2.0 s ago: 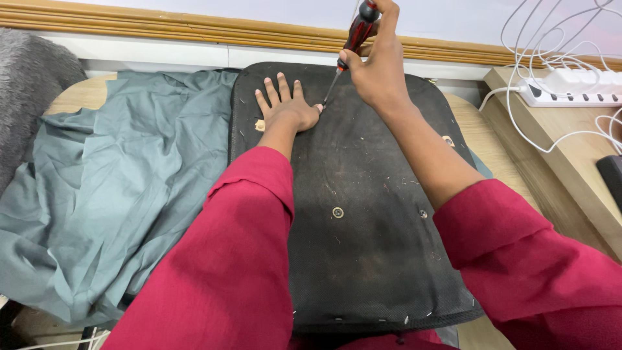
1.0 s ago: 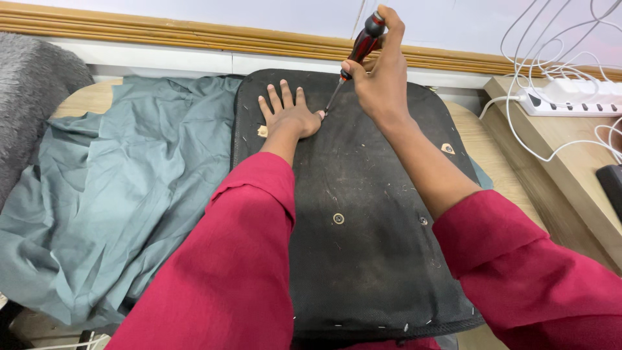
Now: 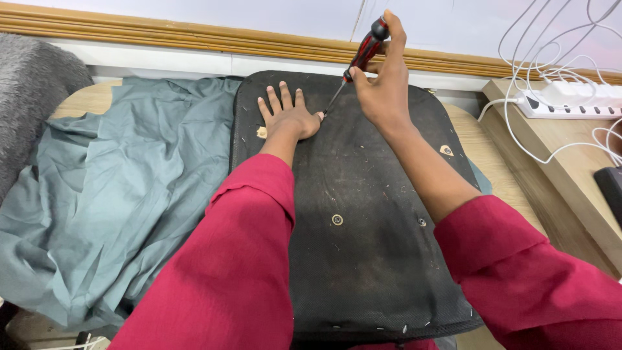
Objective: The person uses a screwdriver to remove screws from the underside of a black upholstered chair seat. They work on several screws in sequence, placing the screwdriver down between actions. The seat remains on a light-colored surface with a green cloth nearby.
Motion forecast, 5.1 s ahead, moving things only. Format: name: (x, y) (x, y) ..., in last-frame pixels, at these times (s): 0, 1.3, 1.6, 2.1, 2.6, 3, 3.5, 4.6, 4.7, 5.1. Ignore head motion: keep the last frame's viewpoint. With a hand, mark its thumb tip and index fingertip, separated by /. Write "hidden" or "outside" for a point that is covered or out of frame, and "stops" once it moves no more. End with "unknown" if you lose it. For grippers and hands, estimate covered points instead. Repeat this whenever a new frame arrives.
red and black screwdriver: (360, 60) (354, 61) (352, 60) (346, 59) (349, 57) (345, 57) (346, 58) (353, 57) stops
right hand: (354, 70)/(390, 14) (348, 64)/(381, 16) (349, 64)/(378, 17) (336, 63)/(365, 13) (346, 62)/(371, 13) (341, 66)/(368, 9) (337, 66)/(367, 11) (348, 58)/(377, 12) stops

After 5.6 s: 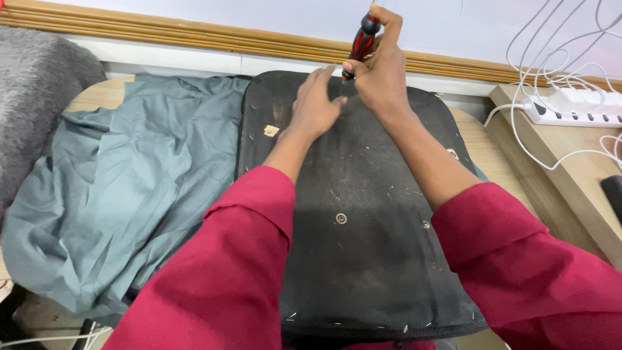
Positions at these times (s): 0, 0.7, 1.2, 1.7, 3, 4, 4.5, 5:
red and black screwdriver: (356, 57) (354, 66) (349, 68) (350, 63) (349, 69) (346, 66) (346, 61) (348, 60)
left hand: (345, 99)/(331, 63) (353, 73)/(348, 60) (356, 76)/(345, 65) (353, 73)/(350, 63) (355, 82)/(344, 73) (328, 121)/(325, 116) stops
right hand: (351, 62)/(378, 10) outside outside/(373, 12) outside/(346, 7) outside/(357, 20) (343, 69)/(364, 16) (341, 64)/(366, 5) (343, 57)/(368, 2)

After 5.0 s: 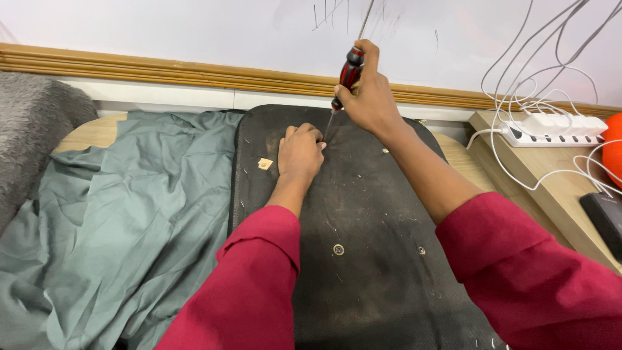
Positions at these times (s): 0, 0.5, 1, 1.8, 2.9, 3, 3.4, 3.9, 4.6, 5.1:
red and black screwdriver: (343, 89) (345, 87) (362, 91) (377, 152) (363, 153) (363, 152) (363, 151) (364, 157) stops
black upholstered chair seat: (364, 227) (364, 227) (364, 227) (364, 227) (364, 227) (364, 227) (364, 227) (371, 224) (372, 224) (342, 227)
left hand: (323, 143)/(321, 142) (325, 145)/(322, 141) (312, 146)/(322, 138) (311, 138)/(321, 137) (312, 136)/(321, 139) (312, 136)/(321, 139) (313, 137)/(321, 139) (304, 134)/(309, 131) (283, 123)/(260, 109) (232, 134)/(206, 119)
right hand: (338, 88)/(360, 39) (341, 91)/(356, 42) (360, 87)/(387, 43) (392, 156)/(410, 151) (375, 166)/(390, 156) (374, 167)/(389, 157) (384, 153)/(390, 155) (417, 159)/(433, 150) (429, 155)/(454, 157) (386, 147)/(406, 146)

